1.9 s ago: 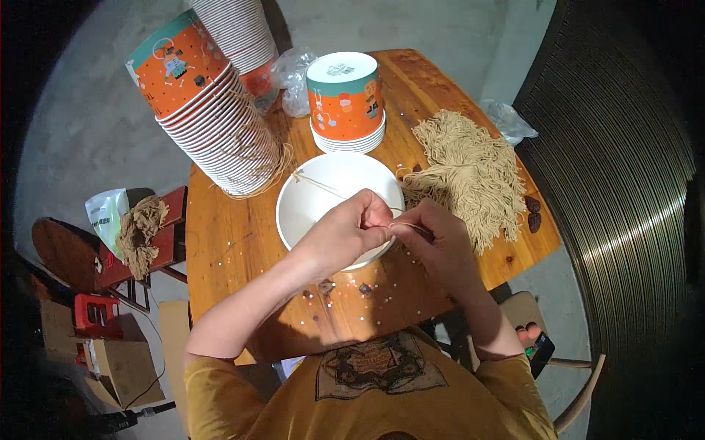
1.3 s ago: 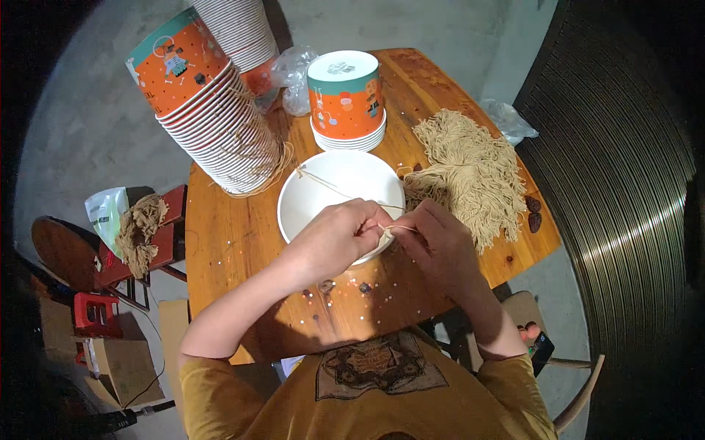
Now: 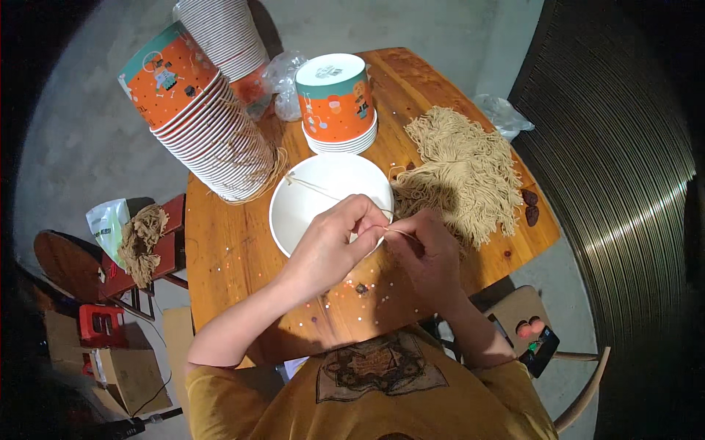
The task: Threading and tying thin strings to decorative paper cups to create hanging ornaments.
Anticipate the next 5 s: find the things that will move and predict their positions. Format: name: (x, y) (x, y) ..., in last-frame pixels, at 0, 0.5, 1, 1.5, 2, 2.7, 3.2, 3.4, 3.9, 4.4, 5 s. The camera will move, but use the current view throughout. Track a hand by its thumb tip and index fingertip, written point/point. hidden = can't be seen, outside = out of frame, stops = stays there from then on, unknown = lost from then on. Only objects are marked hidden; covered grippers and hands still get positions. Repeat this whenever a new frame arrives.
thin beige string: (328, 195) (331, 194) (323, 189) (318, 188) (320, 195) (323, 197) (324, 197) (323, 196) (321, 195) (320, 191) (345, 203)
left hand: (378, 232)/(376, 225) (378, 229)/(377, 220) (377, 227)/(375, 200) (377, 222)/(370, 199) (378, 225)/(373, 204) (381, 234)/(381, 207) (370, 225)/(364, 222) (371, 224)/(364, 222) (373, 224)/(366, 219) (366, 225)/(361, 218) (352, 260)/(342, 252)
right hand: (390, 236)/(398, 232) (386, 236)/(396, 232) (390, 229)/(399, 223) (392, 233)/(398, 220) (388, 229)/(391, 226) (387, 223)/(388, 226) (397, 220)/(395, 219) (391, 228)/(394, 221) (387, 240)/(395, 226) (386, 239)/(393, 225) (373, 212)/(376, 205)

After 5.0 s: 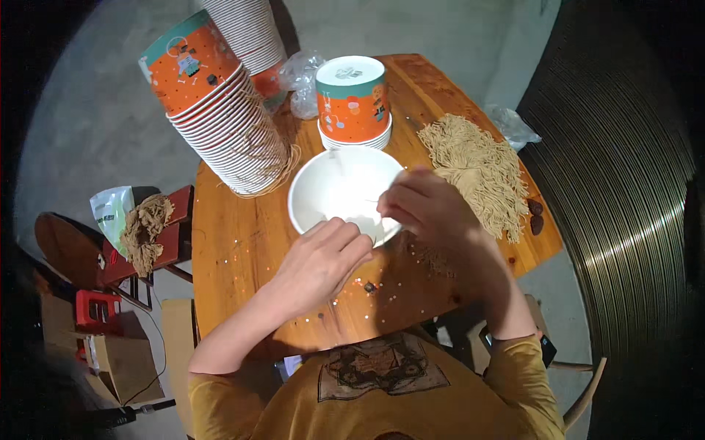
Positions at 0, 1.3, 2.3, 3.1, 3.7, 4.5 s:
orange and teal paper cup: (346, 198) (331, 219) (287, 143) outside (181, 63) (189, 62)
left hand: (365, 258)/(357, 249) (322, 228)/(331, 217) (232, 93)/(251, 82) outside (182, 102)/(172, 91) (366, 146)/(318, 124)
right hand: (389, 212)/(393, 206) (392, 160)/(389, 162) (376, 157)/(383, 121) outside (226, 85)/(249, 52) (337, 76)/(341, 66)

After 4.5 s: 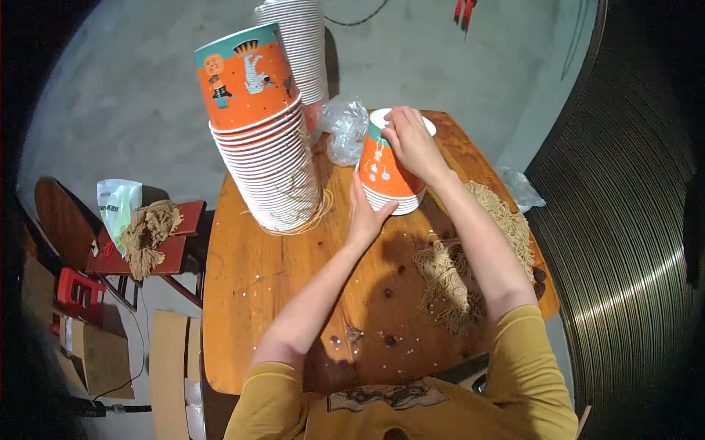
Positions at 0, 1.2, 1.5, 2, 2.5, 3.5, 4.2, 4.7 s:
orange and teal paper cup: (391, 156) (435, 101) (462, 137) (367, 231) (370, 230) (370, 228) (368, 227) (361, 223)
thin beige string: hidden hidden hidden hidden hidden (429, 259) (395, 314) (430, 290)
left hand: (395, 202)/(353, 171) (394, 172)/(371, 148) (450, 182)/(438, 148) (367, 268)/(363, 256) (368, 274)/(379, 260) (387, 272)/(394, 247) (389, 275)/(384, 250) (390, 255)/(392, 235)
right hand: (385, 131)/(391, 122) (478, 69)/(478, 70) (536, 139)/(521, 134) (449, 247)/(449, 239) (452, 238)/(453, 238) (447, 270)/(436, 264) (404, 326)/(400, 318) (429, 282)/(431, 277)

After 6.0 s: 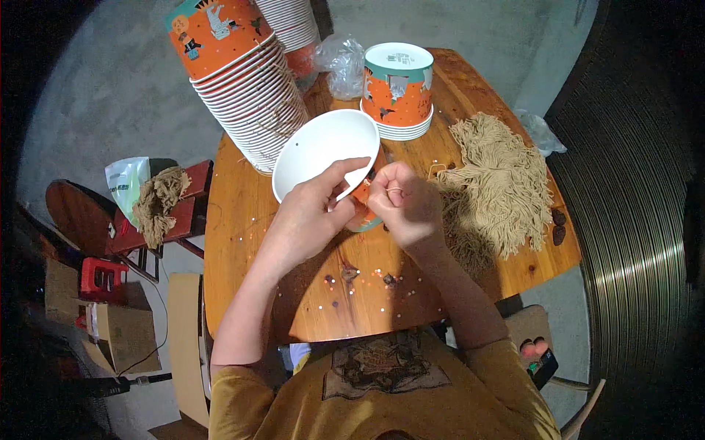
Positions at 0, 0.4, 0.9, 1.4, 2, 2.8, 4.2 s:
orange and teal paper cup: (329, 167) (330, 168) (331, 169) (338, 168) (358, 165) (365, 167) (376, 175)
thin beige string: (388, 190) (386, 190) (385, 189) (392, 180) (411, 163) (416, 166) (426, 188)
right hand: (373, 193)/(382, 189) (374, 190)/(383, 186) (374, 191)/(384, 187) (406, 180)/(406, 181) (418, 158)/(415, 159) (418, 138)/(410, 134) (421, 192)/(429, 185)

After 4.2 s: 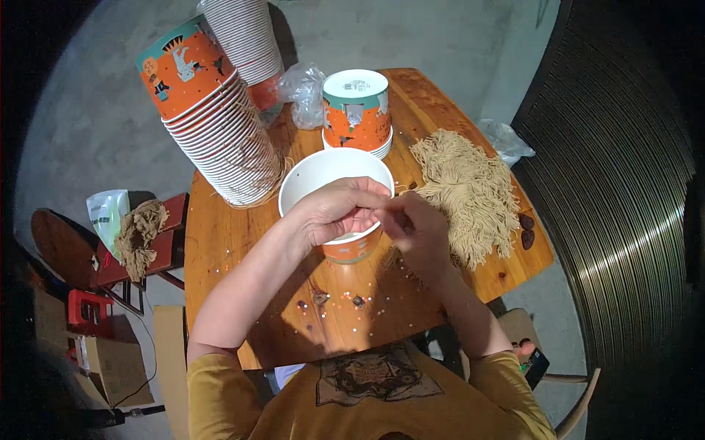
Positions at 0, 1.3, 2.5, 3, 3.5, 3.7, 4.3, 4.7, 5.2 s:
thin beige string: (386, 211) (392, 211) (388, 213) (391, 210) (397, 211) (399, 207) (405, 200) stops
left hand: (383, 201)/(388, 196) (383, 207)/(387, 201) (384, 209)/(388, 207) (388, 210)/(391, 203) (391, 209)/(391, 200) (395, 210)/(393, 199) (403, 205)/(398, 203) (398, 204)/(399, 205) (394, 203)/(397, 205)
right hand: (381, 215)/(388, 207) (396, 223)/(398, 211) (400, 237)/(387, 218) (399, 236)/(388, 214) (410, 216)/(411, 206) (404, 214)/(405, 208) (412, 201)/(409, 203) (416, 198)/(411, 195) (415, 213)/(417, 207)

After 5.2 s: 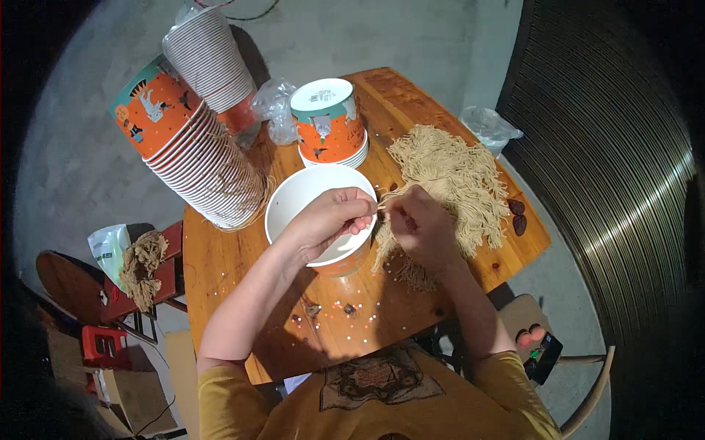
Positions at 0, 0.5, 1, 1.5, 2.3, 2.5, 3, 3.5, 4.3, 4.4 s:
thin beige string: (381, 205) (379, 206) (385, 197) (384, 202) (380, 211) (377, 210) (375, 213) stops
left hand: (369, 209)/(371, 211) (369, 216)/(373, 214) (379, 212)/(379, 204) (379, 208)/(380, 208) (368, 215)/(368, 203) (371, 218)/(368, 202) (373, 224)/(370, 201) (360, 224)/(360, 213) (364, 218)/(364, 212) (366, 218)/(364, 209)
right hand: (392, 216)/(392, 210) (388, 204)/(389, 205) (393, 198)/(393, 201) (390, 200)/(392, 199) (391, 210)/(394, 208) (388, 207)/(386, 207) (380, 217)/(384, 212) stops

